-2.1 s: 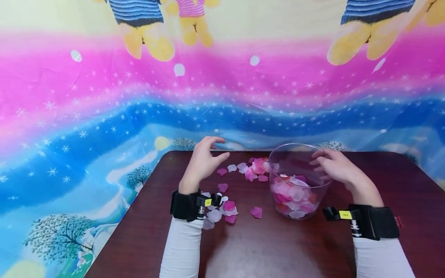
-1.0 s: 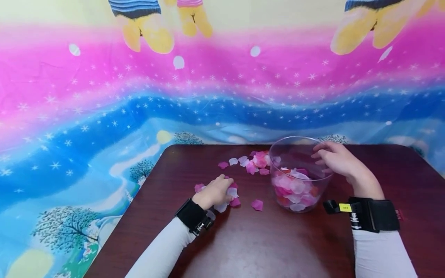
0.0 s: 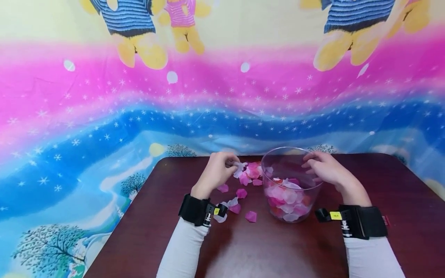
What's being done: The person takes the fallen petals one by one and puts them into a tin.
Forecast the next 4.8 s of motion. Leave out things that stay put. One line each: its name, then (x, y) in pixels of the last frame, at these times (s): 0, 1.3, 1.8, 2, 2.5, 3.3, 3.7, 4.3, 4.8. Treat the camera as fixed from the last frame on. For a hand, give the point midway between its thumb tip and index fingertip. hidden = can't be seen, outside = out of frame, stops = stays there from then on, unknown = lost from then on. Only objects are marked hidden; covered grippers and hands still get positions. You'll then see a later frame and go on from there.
white petal bunch: (240, 166) (284, 172) (286, 188) stops
magenta petal: (223, 188) (223, 188) (223, 188) (223, 188) (223, 188) (228, 194) (228, 192) (233, 170) (270, 164)
left hand: (240, 166) (283, 170) (267, 158) (249, 151) (231, 178) (230, 195) (230, 189) (233, 167) (268, 163)

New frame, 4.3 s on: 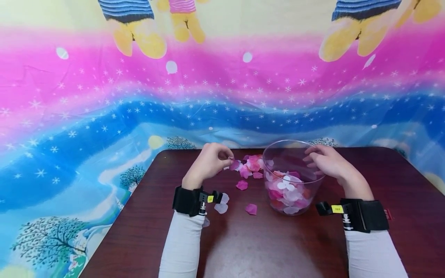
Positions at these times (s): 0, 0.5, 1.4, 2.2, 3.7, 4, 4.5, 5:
magenta petal: (235, 164) (273, 158) (279, 172) hidden hidden hidden hidden hidden
red-pink petal: hidden hidden hidden hidden (239, 177) (235, 175) (270, 161) hidden
left hand: (234, 161) (271, 158) (280, 161) (262, 162) (239, 176) (239, 171) (274, 156) (291, 162)

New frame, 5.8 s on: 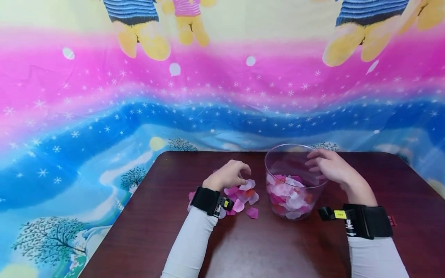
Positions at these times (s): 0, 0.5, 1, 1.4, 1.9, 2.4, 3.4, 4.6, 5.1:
pink and white petal bunch: (247, 185) (249, 185) (245, 184) (238, 172) (271, 153) (282, 164) hidden hidden hidden
red and pink petal bunch: hidden hidden hidden (236, 182) (236, 182) (236, 182) (236, 182) (236, 179) (236, 165)
left hand: (250, 179) (252, 185) (246, 186) (239, 172) (270, 158) (282, 168) (235, 162) (237, 180) (239, 165)

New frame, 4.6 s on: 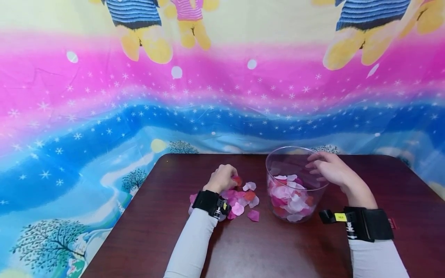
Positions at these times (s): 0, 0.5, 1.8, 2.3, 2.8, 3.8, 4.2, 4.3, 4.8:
red and pink petal bunch: (237, 181) (237, 167) (279, 188) stops
white petal: (229, 171) (229, 171) (229, 171) (229, 171) (229, 171) (232, 172) (238, 177) (241, 178) (247, 184)
magenta petal: (219, 174) (219, 174) (219, 174) (219, 174) (222, 175) (226, 177) (234, 180) hidden hidden
left hand: (238, 182) (240, 167) (280, 165) (231, 152) (230, 165) (233, 181) (240, 186) (243, 187) (247, 187)

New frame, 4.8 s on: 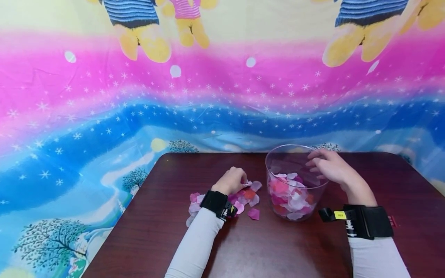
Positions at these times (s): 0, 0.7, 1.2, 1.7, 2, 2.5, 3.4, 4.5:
white petal: (247, 183) (242, 167) (272, 156) (289, 163) (293, 178) stops
left hand: (247, 186) (242, 171) (272, 160) (293, 172) (288, 168) (260, 158) (259, 195) (258, 199)

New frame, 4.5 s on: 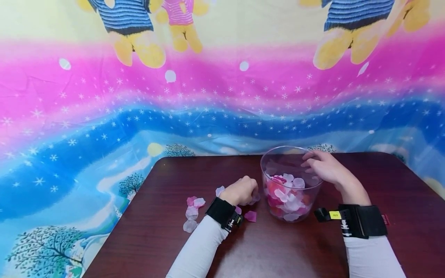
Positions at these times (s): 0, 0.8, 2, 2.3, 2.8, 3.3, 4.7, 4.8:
pink and pale lilac petal bunch: (254, 196) (239, 178) (274, 152) (287, 163) (279, 176) stops
left hand: (254, 201) (242, 177) (274, 157) (285, 166) (285, 166) (277, 167) (225, 191) (225, 192)

